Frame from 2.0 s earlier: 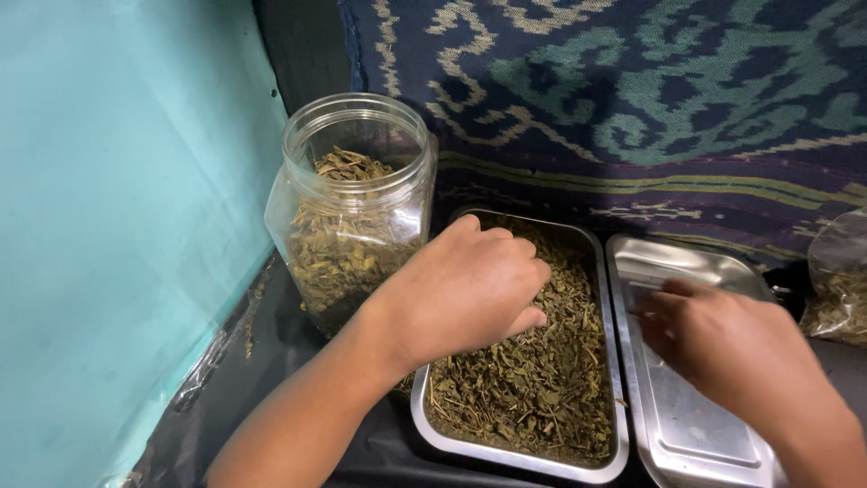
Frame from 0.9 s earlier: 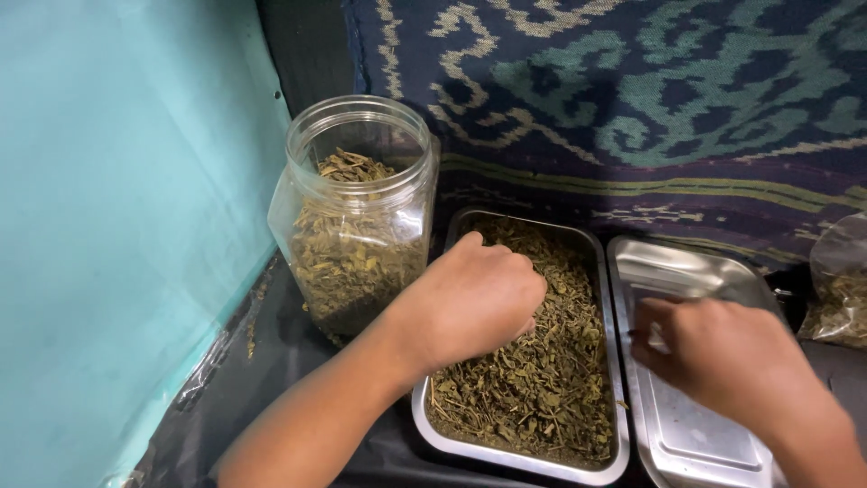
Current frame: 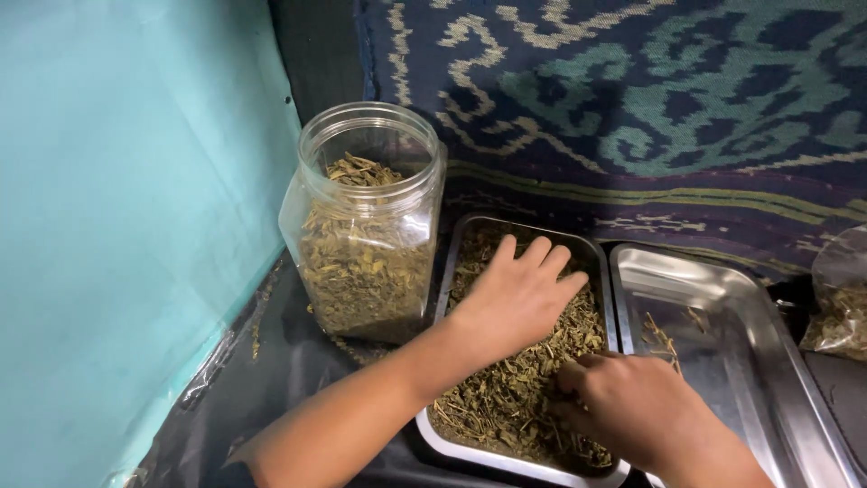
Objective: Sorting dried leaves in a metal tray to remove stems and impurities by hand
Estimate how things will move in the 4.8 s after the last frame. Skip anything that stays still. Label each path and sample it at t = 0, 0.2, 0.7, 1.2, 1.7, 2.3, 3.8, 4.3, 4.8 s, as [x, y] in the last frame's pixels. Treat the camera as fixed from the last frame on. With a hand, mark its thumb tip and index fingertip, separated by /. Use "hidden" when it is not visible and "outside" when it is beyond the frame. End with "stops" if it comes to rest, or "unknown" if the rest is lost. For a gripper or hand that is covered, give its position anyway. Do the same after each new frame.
left hand: [546, 295]/[574, 276] [535, 298]/[552, 288] [533, 303]/[555, 293] [547, 269]/[552, 281] [571, 232]/[551, 224] [560, 218]/[549, 225] [547, 313]/[531, 299] [509, 307]/[513, 325] [524, 316]/[517, 333]
right hand: [554, 406]/[569, 388] [556, 408]/[570, 389] [555, 406]/[570, 391] [553, 404]/[572, 390] [573, 391]/[585, 380] [560, 369]/[576, 354] [676, 340]/[725, 364] [583, 376]/[580, 350] [572, 385]/[574, 355]

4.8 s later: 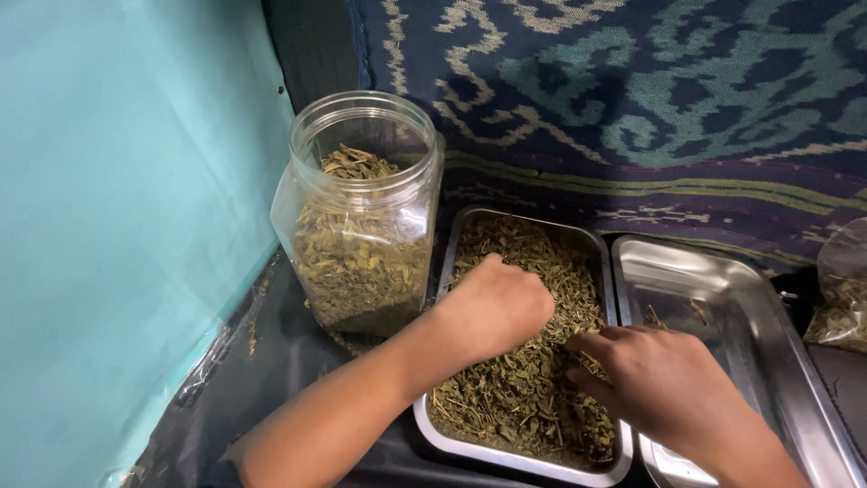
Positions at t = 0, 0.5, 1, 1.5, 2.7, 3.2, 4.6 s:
left hand: [524, 310]/[517, 328] [529, 320]/[525, 331] [526, 313]/[528, 331] [513, 304]/[509, 334] [514, 306]/[514, 326] [527, 311]/[527, 330] [525, 284]/[521, 310]
right hand: [573, 380]/[575, 349] [561, 378]/[555, 348] [562, 376]/[569, 367] [611, 349]/[613, 343] [559, 374]/[563, 373] [571, 349]/[581, 347] [584, 336]/[594, 335]

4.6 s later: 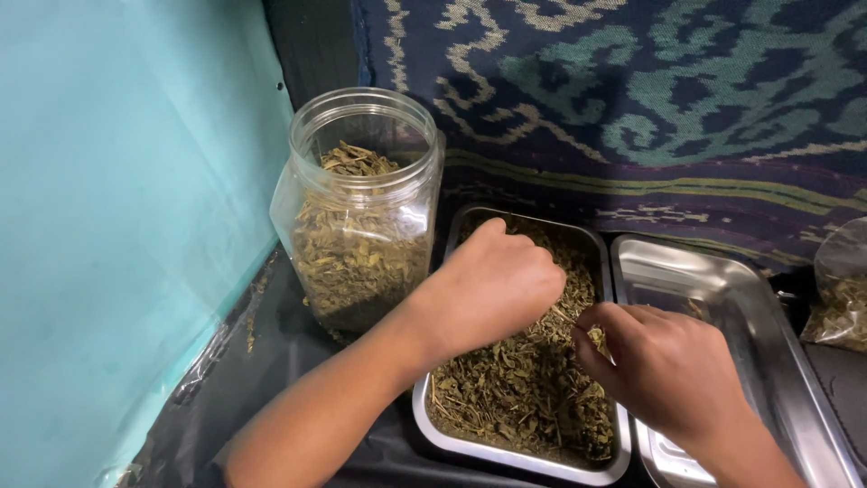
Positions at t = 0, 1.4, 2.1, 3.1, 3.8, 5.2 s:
left hand: [525, 283]/[520, 309] [511, 297]/[514, 318] [517, 301]/[515, 322] [548, 302]/[544, 321] [556, 335]/[546, 344] [526, 161]/[527, 174]
right hand: [583, 336]/[594, 335] [617, 352]/[613, 325] [603, 360]/[564, 316] [589, 369]/[568, 336] [587, 372]/[585, 366] [591, 358]/[558, 311]

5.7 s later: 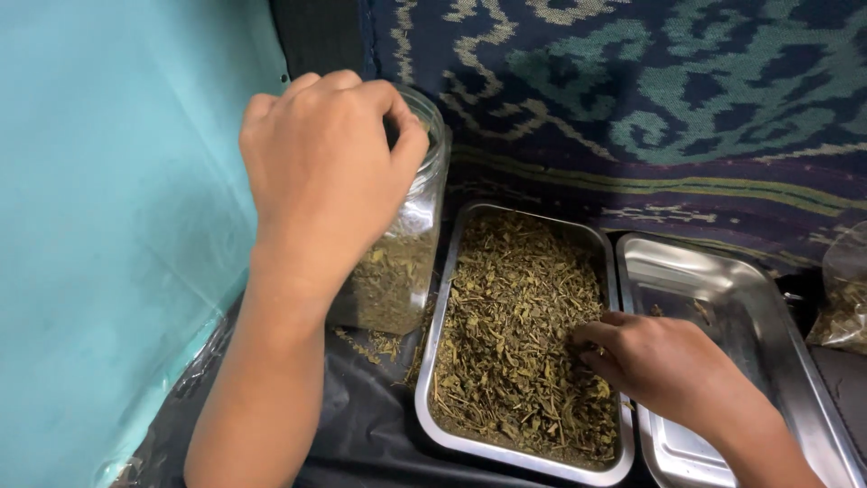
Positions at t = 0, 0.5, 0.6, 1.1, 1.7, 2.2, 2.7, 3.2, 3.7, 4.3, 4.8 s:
small dried leaf sprig: hidden [598, 344] [599, 351] [603, 347] [597, 339] [617, 321] hidden hidden hidden hidden hidden
left hand: [388, 111]/[386, 141] [473, 123]/[452, 111] [510, 144]/[485, 125] [543, 203]/[521, 186] [551, 212]/[523, 195] [613, 335]/[573, 303] [588, 264]/[578, 255] [425, 117]/[408, 129] [538, 176]/[523, 161] [546, 266]/[541, 230] [551, 295]/[533, 277]
right hand: [584, 361]/[573, 345] [587, 354]/[584, 334] [590, 366]/[579, 348] [600, 358]/[605, 352] [595, 340]/[593, 349] [627, 323]/[626, 332] [598, 339]/[597, 326] [591, 368]/[584, 366] [659, 352]/[704, 353] [570, 388]/[564, 342] [561, 385]/[557, 321]

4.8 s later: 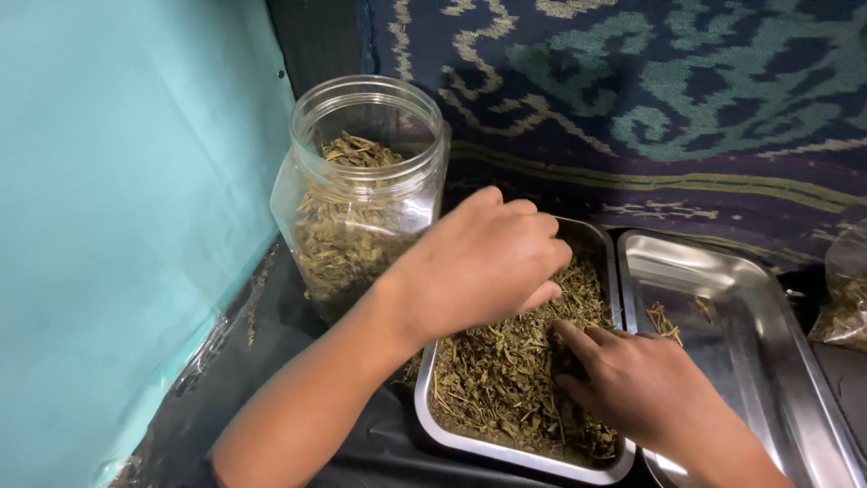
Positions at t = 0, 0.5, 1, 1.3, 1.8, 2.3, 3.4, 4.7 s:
left hand: [552, 293]/[534, 276] [517, 299]/[518, 312] [531, 300]/[530, 316] [537, 299]/[533, 315] [558, 313]/[568, 318] [569, 309]/[561, 300] [468, 111]/[446, 102] [563, 302]/[534, 278]
right hand: [562, 383]/[558, 320] [552, 371]/[570, 350] [559, 363]/[574, 361] [553, 354]/[579, 341] [571, 327]/[576, 320] [578, 323]/[579, 306] [550, 348]/[550, 335] [566, 367]/[564, 371]

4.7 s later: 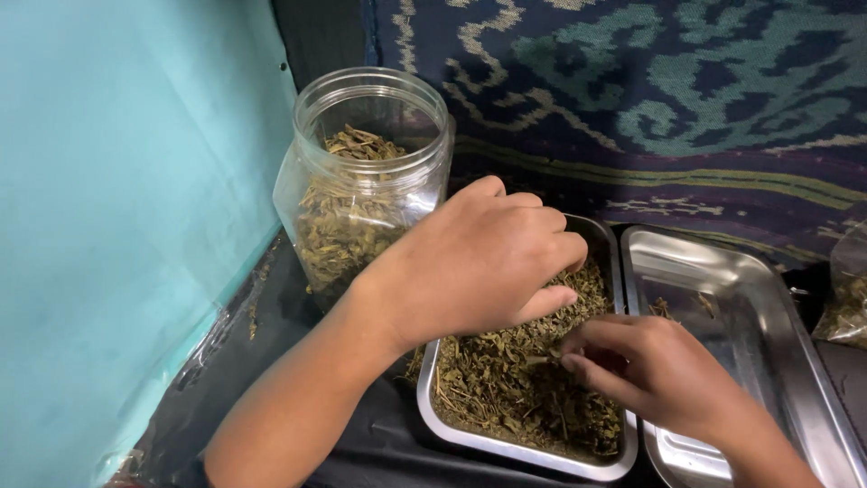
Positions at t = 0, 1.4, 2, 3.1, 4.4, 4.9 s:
left hand: [567, 298]/[538, 274] [568, 308]/[540, 281] [569, 311]/[545, 282] [570, 291]/[562, 316] [501, 102]/[501, 31] [587, 290]/[577, 316]
right hand: [569, 364]/[567, 368] [679, 320]/[745, 364] [598, 338]/[612, 342] [592, 324]/[603, 314] [608, 330]/[595, 325] [608, 317]/[618, 317]

